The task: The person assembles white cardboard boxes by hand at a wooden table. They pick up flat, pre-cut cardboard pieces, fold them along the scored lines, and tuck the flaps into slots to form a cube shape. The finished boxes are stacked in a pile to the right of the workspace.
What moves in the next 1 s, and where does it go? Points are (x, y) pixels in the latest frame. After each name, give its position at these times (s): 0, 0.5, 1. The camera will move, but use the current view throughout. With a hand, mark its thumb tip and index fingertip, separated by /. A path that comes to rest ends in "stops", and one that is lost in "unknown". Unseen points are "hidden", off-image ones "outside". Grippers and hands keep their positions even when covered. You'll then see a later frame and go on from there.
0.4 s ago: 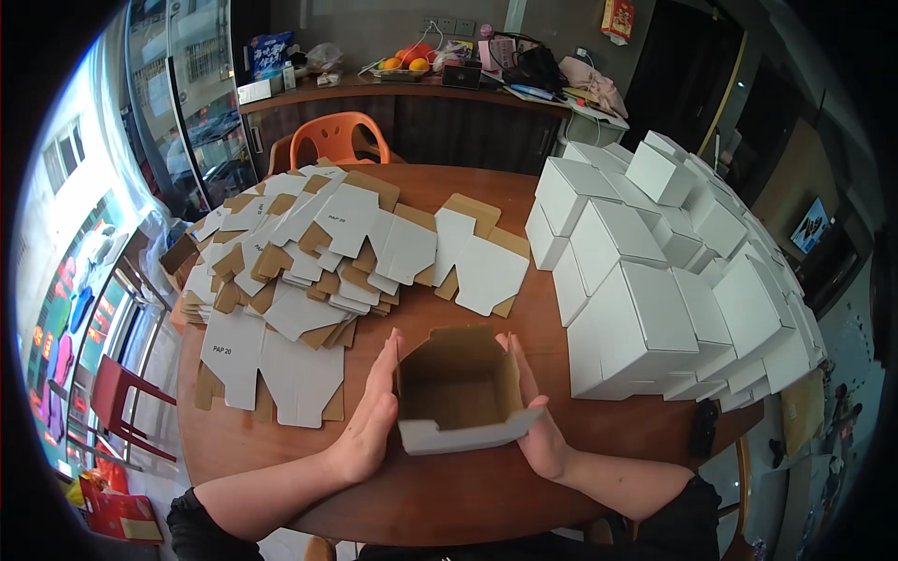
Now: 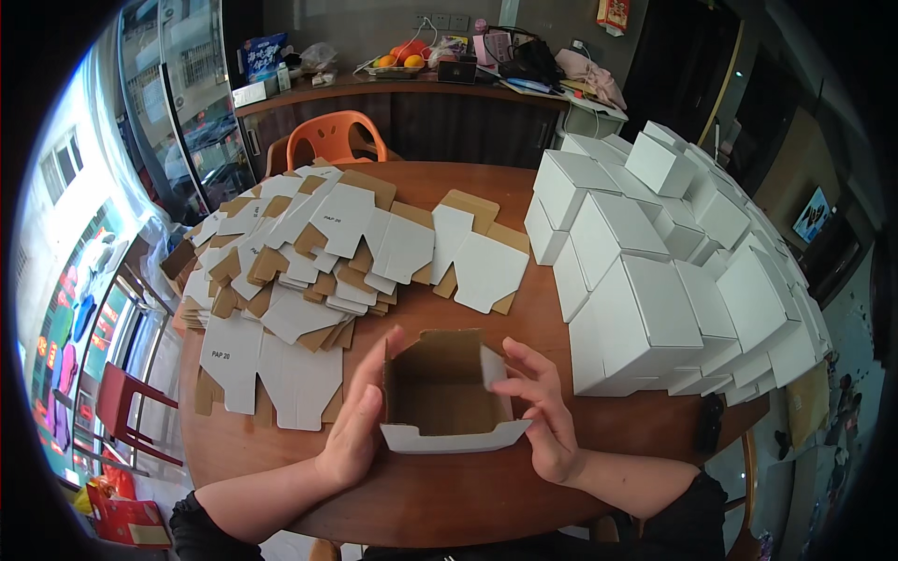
left hand: (373, 389)/(383, 331) (410, 412)/(403, 343) (395, 402)/(387, 332)
right hand: (527, 413)/(497, 380) (506, 409)/(476, 378) (505, 399)/(492, 366)

